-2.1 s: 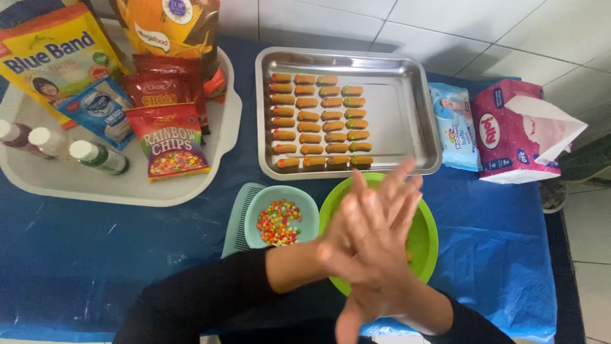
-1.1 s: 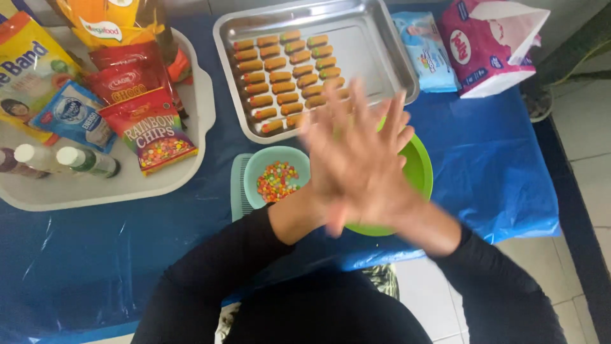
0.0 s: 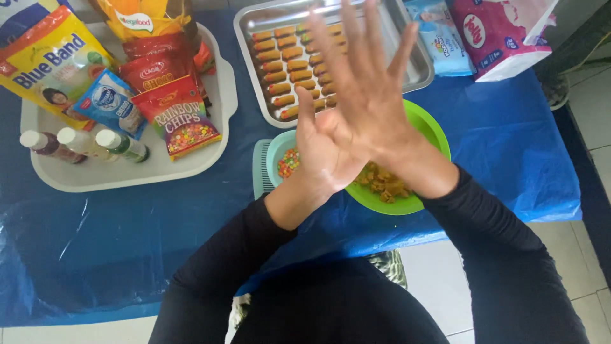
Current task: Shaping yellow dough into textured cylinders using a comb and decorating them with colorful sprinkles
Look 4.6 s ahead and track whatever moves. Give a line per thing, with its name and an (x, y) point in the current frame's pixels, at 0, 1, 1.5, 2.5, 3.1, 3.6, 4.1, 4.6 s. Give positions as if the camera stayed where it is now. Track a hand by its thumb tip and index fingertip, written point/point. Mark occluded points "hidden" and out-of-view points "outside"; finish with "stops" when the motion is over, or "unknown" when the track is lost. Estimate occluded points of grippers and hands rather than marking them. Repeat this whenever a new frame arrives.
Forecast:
light teal plastic comb: (262, 186) (262, 186) (262, 186) (238, 226) (342, 132) (336, 126) (320, 126) (338, 144)
yellow dough cylinder: hidden (329, 127) (414, 120) (419, 126) (404, 108) (345, 115) hidden hidden
left hand: (299, 86)/(377, 65) (329, 92)/(346, 63) (242, 155)/(256, 134) (246, 215)/(249, 191) (325, 129)/(323, 104) (331, 112)/(338, 106) (317, 126)/(333, 132) (342, 138)/(348, 132)
right hand: (313, 127)/(316, 19) (360, 138)/(357, 111) (409, 121)/(418, 117) (417, 130)/(423, 122) (398, 113)/(406, 100) (342, 123)/(340, 110) (315, 119)/(304, 72) (339, 99)/(328, 61)

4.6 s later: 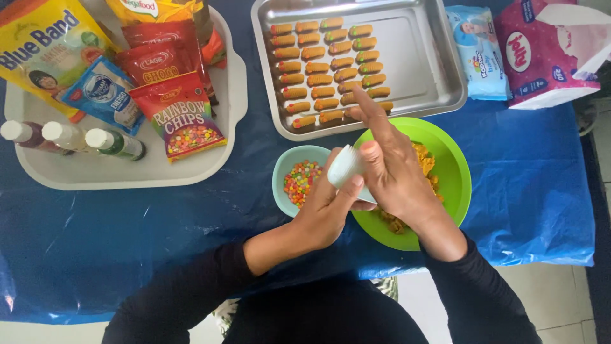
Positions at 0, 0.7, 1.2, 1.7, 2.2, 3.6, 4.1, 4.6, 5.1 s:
light teal plastic comb: (353, 178) (372, 185) (360, 171) (358, 188) (275, 225) (250, 238) stops
yellow dough cylinder: hidden (377, 170) (365, 151) (370, 163) (367, 184) (273, 192) (275, 176) (251, 165) (256, 171)
left hand: (360, 175)/(366, 165) (359, 166)/(368, 156) (346, 147)/(352, 136) (344, 165)/(346, 147) (256, 193)/(243, 162) (239, 142)/(301, 132) (261, 133)/(313, 129) (245, 139)/(280, 120) (253, 149)/(285, 124)
right hand: (367, 147)/(357, 89) (381, 122)/(360, 92) (368, 162)/(366, 148) (372, 180)/(372, 148) (375, 189)/(376, 167) (275, 207)/(270, 173) (268, 181)/(266, 156) (314, 161)/(316, 169) (311, 159)/(317, 171)

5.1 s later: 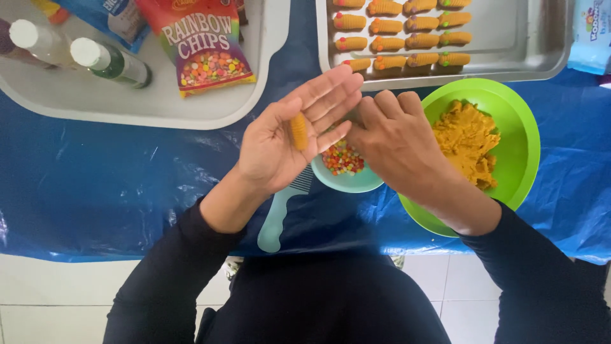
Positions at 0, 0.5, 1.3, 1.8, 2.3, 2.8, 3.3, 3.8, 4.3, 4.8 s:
yellow dough cylinder: (299, 131) (310, 141) (320, 158) (321, 158) (323, 159) (311, 151) (302, 145) (302, 146) (303, 154) (298, 151)
green sprinkle: hidden hidden hidden (329, 147) (322, 141) (316, 136) (303, 130) (302, 133) (298, 137) (294, 141)
left hand: (301, 102)/(345, 71) (315, 105)/(356, 86) (330, 125)/(367, 130) (328, 129)/(364, 137) (331, 131)/(370, 137) (302, 98)/(372, 120) (283, 93)/(355, 95) (270, 105)/(349, 86) (276, 107)/(364, 99) (307, 126)/(356, 93)
right hand: (359, 120)/(365, 136) (380, 128)/(390, 132) (330, 134)/(339, 140) (333, 141)/(337, 141) (344, 136)/(345, 137) (376, 137)/(385, 136) (337, 167)/(332, 147) (308, 154)/(313, 129) (311, 156)/(306, 140) (383, 143)/(384, 144)

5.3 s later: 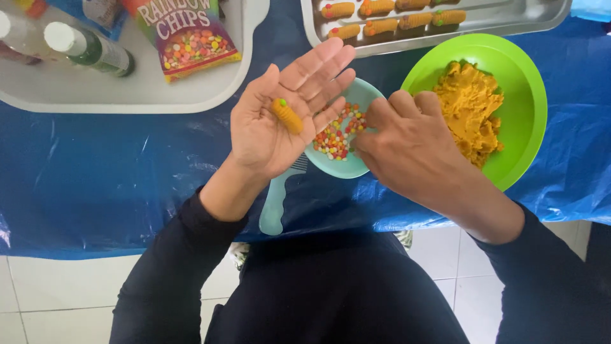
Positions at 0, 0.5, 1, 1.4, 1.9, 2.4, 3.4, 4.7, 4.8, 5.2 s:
yellow dough cylinder: (286, 116) (290, 117) (292, 119) (292, 118) (291, 120) (279, 124) (287, 125) outside outside outside
green sprinkle: (283, 102) (285, 104) (288, 106) (288, 106) (288, 108) (281, 118) (285, 128) hidden hidden hidden
left hand: (275, 66)/(335, 45) (275, 67)/(335, 50) (279, 69)/(338, 53) (276, 68)/(337, 48) (276, 73)/(336, 47) (274, 91)/(321, 46) (213, 104)/(293, 21) (278, 70)/(328, 76) (274, 71)/(323, 73) (272, 75)/(320, 73)
right hand: (355, 139)/(376, 152) (343, 173)/(361, 161) (344, 175)/(350, 169) (352, 181)/(357, 173) (346, 168)/(357, 168) (288, 133)/(289, 130) (288, 137)/(296, 119) outside outside outside

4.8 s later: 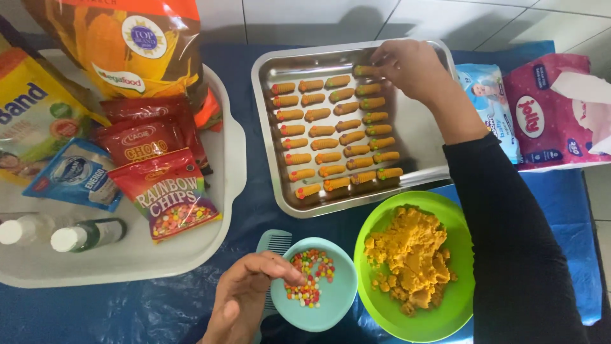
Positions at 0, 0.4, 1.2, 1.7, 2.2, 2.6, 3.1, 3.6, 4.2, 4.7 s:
left hand: (237, 294)/(282, 271) (236, 292)/(280, 268) (234, 292)/(280, 271) (234, 298)/(282, 278) (242, 303)/(285, 280) (242, 305)/(287, 279) (246, 313)/(288, 280) (238, 317)/(278, 277) (233, 307)/(269, 269) (237, 306)/(270, 266)
right hand: (377, 68)/(376, 64) (372, 70)/(368, 68) (402, 78)/(376, 83) (406, 104)/(385, 107) (410, 128)/(391, 127) (422, 140)/(397, 146) (423, 167)/(402, 166) (460, 218)/(464, 220) (411, 309)/(436, 263) (382, 287)/(377, 244)

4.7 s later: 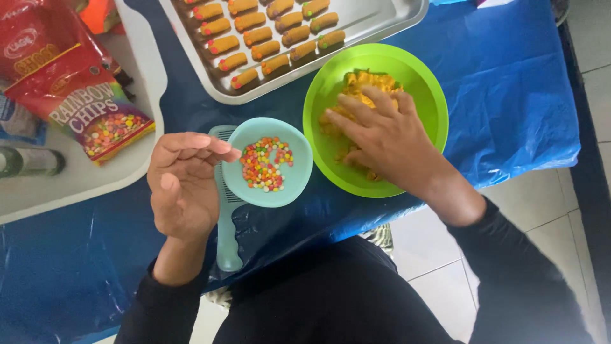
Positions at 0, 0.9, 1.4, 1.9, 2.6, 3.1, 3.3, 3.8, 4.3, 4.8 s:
small lump of yellow dough: hidden hidden (328, 103) (382, 120) (384, 113) (385, 108) (377, 119) (365, 130) (371, 121) (374, 123)
left hand: (165, 179)/(203, 145) (160, 183)/(206, 151) (168, 180)/(211, 147) (163, 175)/(202, 141) (331, 136)/(358, 115) (398, 131)/(388, 90) (380, 126)/(380, 102) (367, 129)/(374, 116) (371, 114)/(377, 102) (371, 119)/(379, 105)
right hand: (347, 160)/(328, 113) (323, 116)/(329, 113) (326, 105)/(329, 102) (384, 100)/(372, 113) (427, 81)/(404, 134) (384, 117)/(390, 87) (375, 128)/(381, 96) (398, 109)/(392, 98) (376, 141)/(374, 110) (363, 138)/(381, 110)

